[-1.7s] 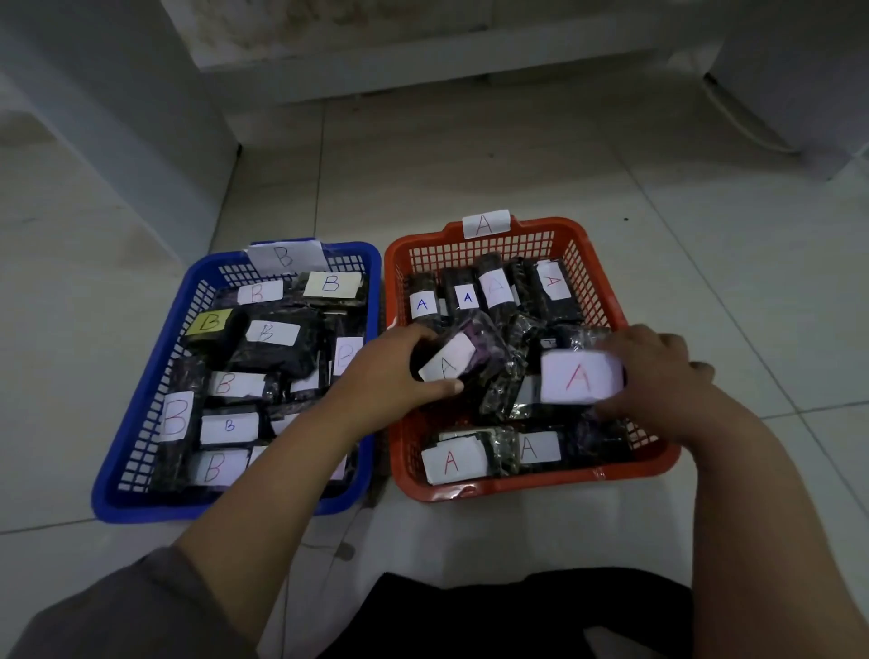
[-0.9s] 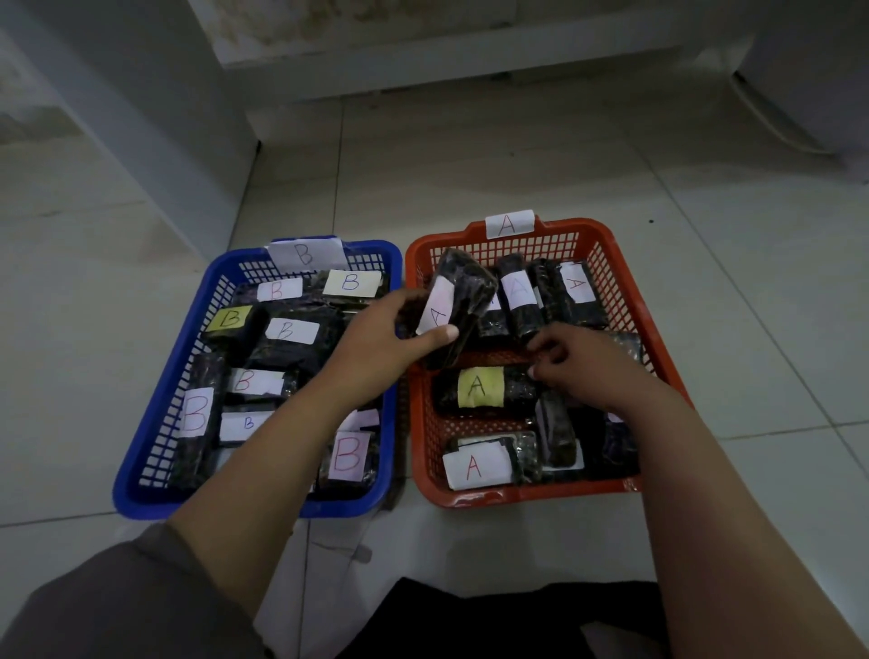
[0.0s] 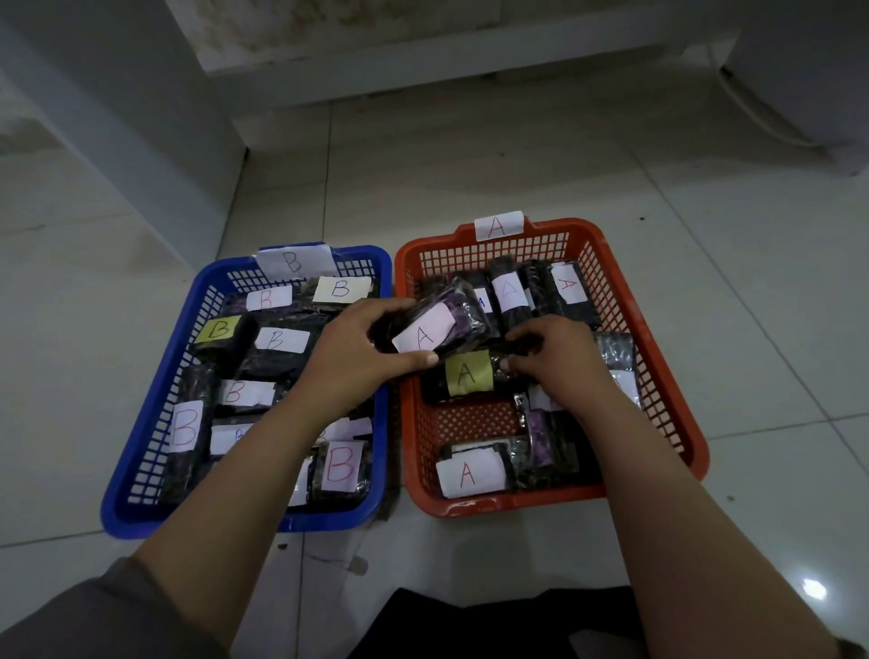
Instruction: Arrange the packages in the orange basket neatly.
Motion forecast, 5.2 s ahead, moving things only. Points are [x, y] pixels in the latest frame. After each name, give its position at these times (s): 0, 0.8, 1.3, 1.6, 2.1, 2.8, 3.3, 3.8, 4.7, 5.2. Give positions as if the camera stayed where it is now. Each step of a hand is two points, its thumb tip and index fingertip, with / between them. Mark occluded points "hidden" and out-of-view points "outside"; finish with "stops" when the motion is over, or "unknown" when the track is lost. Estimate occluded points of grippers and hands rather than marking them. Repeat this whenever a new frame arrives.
clear-wrapped dark package with thin A label: [440, 323] [447, 343] [426, 333] [439, 363] [443, 351] [483, 406] [496, 409] stops
black package with yellow A label: [468, 374] [505, 359] hidden hidden hidden [477, 361] [480, 363] [497, 360] [476, 367] [476, 367]
small dark package with red A label: [472, 473] [472, 473] [472, 473] [472, 473] [472, 473] [472, 473] [472, 473] [472, 473] [476, 471] [473, 453]
olive package with blue A label: [540, 399] [540, 399] [540, 399] [540, 399] [543, 398] [554, 375] [556, 344] [563, 343] [560, 348] [559, 350]
left hand: [434, 356]/[416, 296] [446, 379]/[426, 323] [453, 374]/[435, 312] [472, 396]/[466, 329] [472, 382]/[462, 331] [477, 429]/[475, 374] [450, 371]/[476, 358] [497, 384]/[507, 370] [484, 483]/[494, 434] [487, 461]/[493, 424]
right hand: [503, 363]/[506, 335] [500, 377]/[507, 332] [533, 360]/[539, 335] [536, 385]/[527, 357] [554, 404]/[537, 386] [568, 371]/[563, 363] [569, 345]/[576, 341] [564, 334]/[575, 332] [564, 338]/[574, 335] [562, 341]/[569, 337]

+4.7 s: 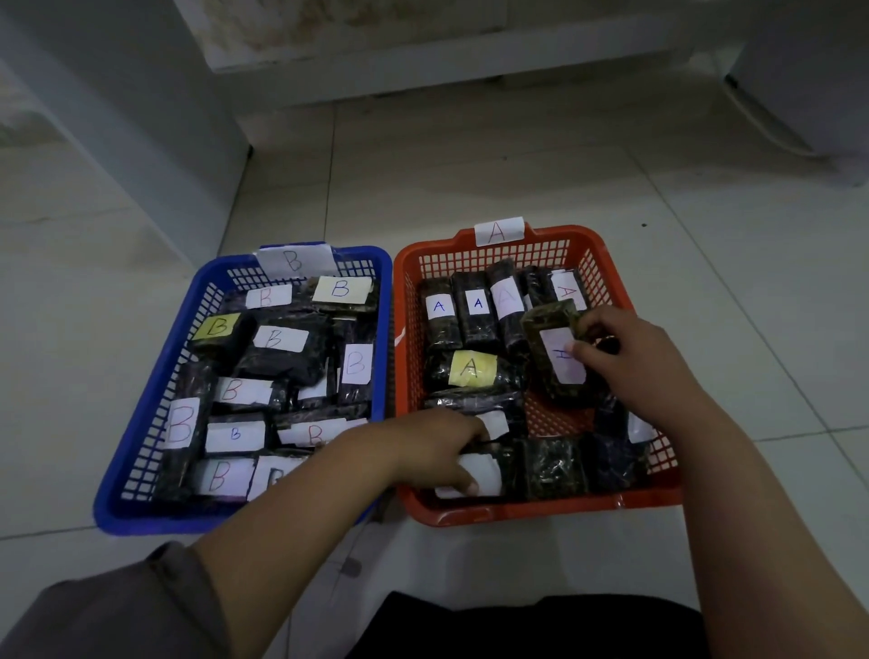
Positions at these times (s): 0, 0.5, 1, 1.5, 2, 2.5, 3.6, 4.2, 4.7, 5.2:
clear-wrapped dark package with thin A label: [482, 414] [482, 414] [482, 414] [482, 414] [482, 414] [482, 414] [482, 414] [482, 414] [482, 414] [515, 428]
small dark package with red A label: [472, 476] [470, 457] [469, 446] [483, 467] [494, 485] [483, 372] [560, 352] [568, 346] [565, 349] [572, 343]
flat olive package with black A label: [508, 466] [509, 467] [499, 475] [518, 473] [519, 460] [519, 384] [568, 389] [574, 384] stops
olive package with blue A label: [559, 353] [557, 356] [530, 354] [555, 354] [560, 279] [557, 294] stops
left hand: [479, 488]/[491, 438] [483, 465]/[490, 428] [478, 452]/[482, 440] [493, 475]/[504, 433] [503, 493]/[515, 425] [492, 378]/[495, 342] [462, 428]/[487, 379] [459, 387]/[476, 345] [471, 374]/[458, 353] [532, 445]/[522, 417]
right hand: [563, 344]/[573, 341] [561, 346]/[569, 343] [536, 355]/[550, 352] [556, 341]/[569, 339] [574, 256]/[562, 243] [548, 299]/[534, 294] [570, 347]/[588, 336] [579, 339]/[601, 332] [572, 342]/[596, 337] [585, 339]/[601, 331]

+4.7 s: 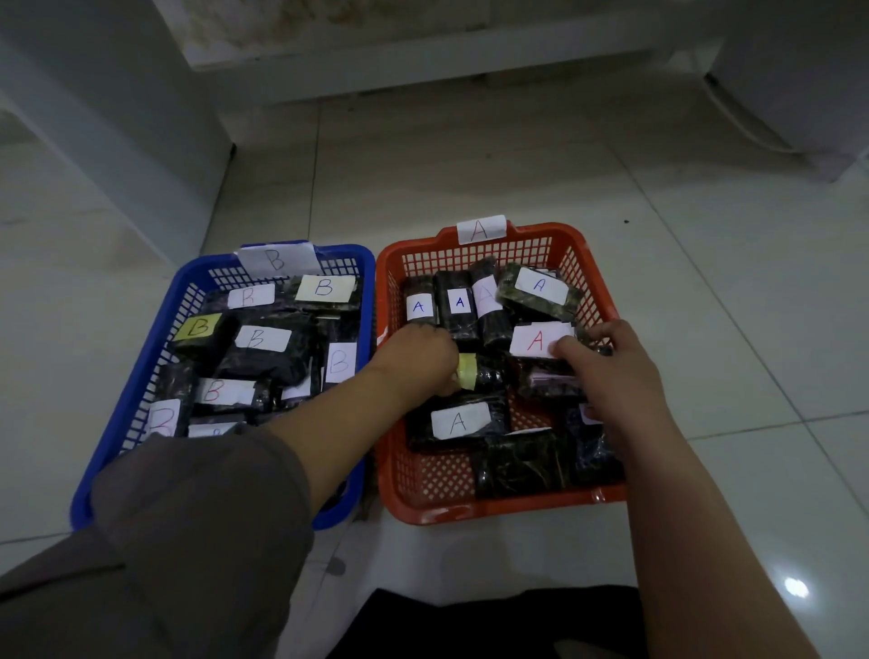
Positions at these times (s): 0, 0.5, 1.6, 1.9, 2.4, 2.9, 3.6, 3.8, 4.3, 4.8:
clear-wrapped dark package with thin A label: [460, 420] [484, 420] [474, 435] stops
boxy package with large red A label: [523, 461] [523, 461] [458, 473] [463, 478] [468, 477] [470, 387] [462, 364] stops
small dark package with red A label: [545, 344] [551, 338] [559, 350] [559, 351] [558, 353] [568, 347] [587, 322] [583, 332] [590, 318] [578, 328]
flat olive package with black A label: [551, 380] [557, 378] [564, 390] [566, 388] [564, 393] [573, 386] [584, 362] [584, 370] [586, 357] [589, 360]
long black package with red A label: [481, 472] [481, 472] [481, 472] [481, 472] [481, 472] [481, 472] [481, 472] [534, 464] [531, 471] [530, 461]
left hand: [455, 371]/[441, 350] [513, 440]/[504, 412] [437, 465]/[474, 431] [439, 473]/[463, 457] [470, 497]/[500, 450] [468, 404]/[488, 373] [507, 434]/[529, 424] [542, 457]/[542, 429] [543, 423]/[551, 403] [540, 444]/[554, 425]
right hand: [552, 337]/[575, 332] [565, 333]/[581, 326] [573, 347]/[584, 344] [572, 347]/[582, 341] [571, 350]/[580, 346] [580, 345]/[589, 338] [603, 323]/[608, 317] [596, 331]/[604, 322] [603, 322]/[615, 316] [593, 329]/[608, 312]

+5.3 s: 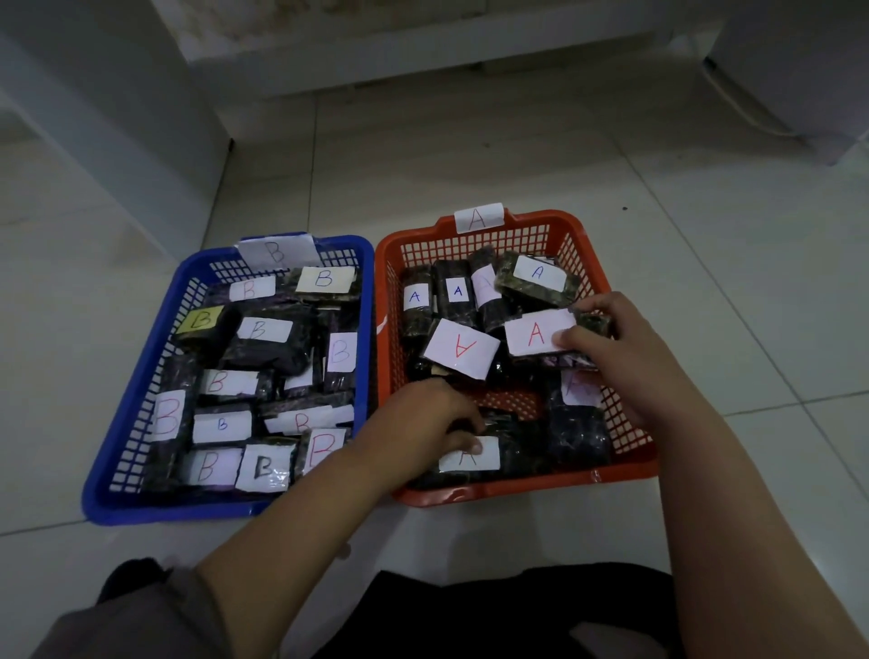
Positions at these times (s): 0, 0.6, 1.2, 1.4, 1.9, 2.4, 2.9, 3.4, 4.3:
small dark package with red A label: [540, 334] [542, 338] [539, 338] [537, 351] stops
flat olive package with black A label: [584, 340] [585, 326] [541, 303] [534, 313] [537, 320] stops
left hand: [481, 450]/[487, 425] [433, 402]/[454, 391] [443, 410]/[468, 399] [439, 414]/[450, 401] [439, 410]/[447, 402] [442, 413]/[431, 387] [438, 408]/[441, 385] [442, 415]/[425, 379] [443, 381]/[430, 367]
right hand: [555, 332]/[569, 307] [559, 330]/[576, 303] [548, 367]/[572, 319] [545, 381]/[561, 327] [494, 446]/[482, 415] [496, 444]/[482, 421] [501, 447]/[488, 429] [506, 427]/[501, 420] [490, 436]/[497, 423]

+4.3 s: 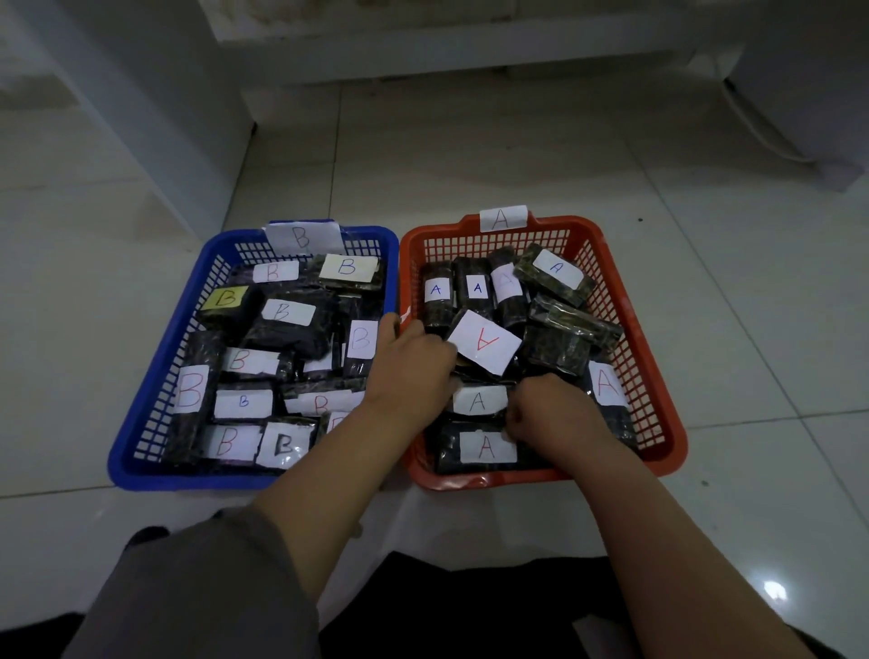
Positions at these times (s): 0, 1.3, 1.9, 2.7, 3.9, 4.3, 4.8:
clear-wrapped dark package with thin A label: [479, 399] [507, 405] stops
boxy package with large red A label: [483, 342] [490, 375] [488, 391] [473, 374] stops
small dark package with red A label: [555, 352] [587, 336] [525, 386] [487, 336] hidden [480, 328] [480, 328]
flat olive package with black A label: [576, 321] [576, 321] [576, 321] [568, 307] [524, 339] [566, 387] [587, 415]
long bluish-black package with red A label: [608, 397] [608, 397] [608, 397] [608, 397] [590, 368] [638, 338] [659, 325]
left hand: [462, 373]/[450, 359] [502, 408]/[482, 328] [506, 421]/[525, 326] [495, 363]/[474, 321] [519, 343]/[501, 307] [560, 390]/[539, 353] [557, 395]/[540, 362]
right hand: [504, 429]/[511, 417] [610, 341]/[601, 330] [539, 382]/[539, 373] [588, 329]/[588, 299] [574, 402]/[608, 366] [610, 351]/[653, 322] [625, 334]/[671, 310]

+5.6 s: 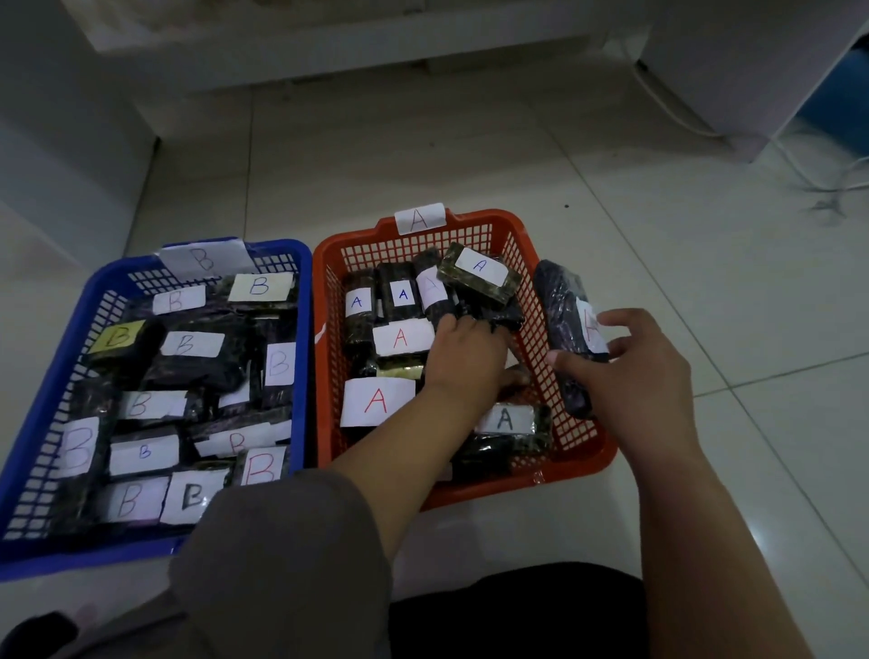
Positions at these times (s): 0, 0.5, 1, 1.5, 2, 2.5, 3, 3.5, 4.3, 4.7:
flat olive package with black A label: [512, 423] [512, 423] [501, 421] [479, 420] stops
long bluish-black package with red A label: [570, 336] [563, 346] [536, 354] [559, 356] [562, 353] [557, 355] [559, 354] [555, 355] [520, 384] [520, 386]
small black package with blue A label: [512, 363] [510, 375] [494, 362] [494, 362] [497, 361] [500, 364] [505, 353] [504, 355] [475, 360] [475, 360]
left hand: [526, 363]/[497, 331] [503, 359]/[531, 350] [486, 447]/[477, 415] [505, 401]/[513, 394] [487, 399]/[516, 383] [515, 376]/[483, 330] [505, 364]/[501, 325] [524, 415]/[498, 379] [400, 358]/[414, 318] [410, 365]/[399, 301]
right hand: [549, 347]/[597, 309] [544, 356]/[584, 322] [511, 375]/[550, 331] [537, 371]/[580, 335] [540, 371]/[584, 331] [533, 371]/[576, 336] [532, 370]/[575, 336] [531, 373]/[574, 339] [515, 424]/[533, 379] [515, 414]/[529, 384]

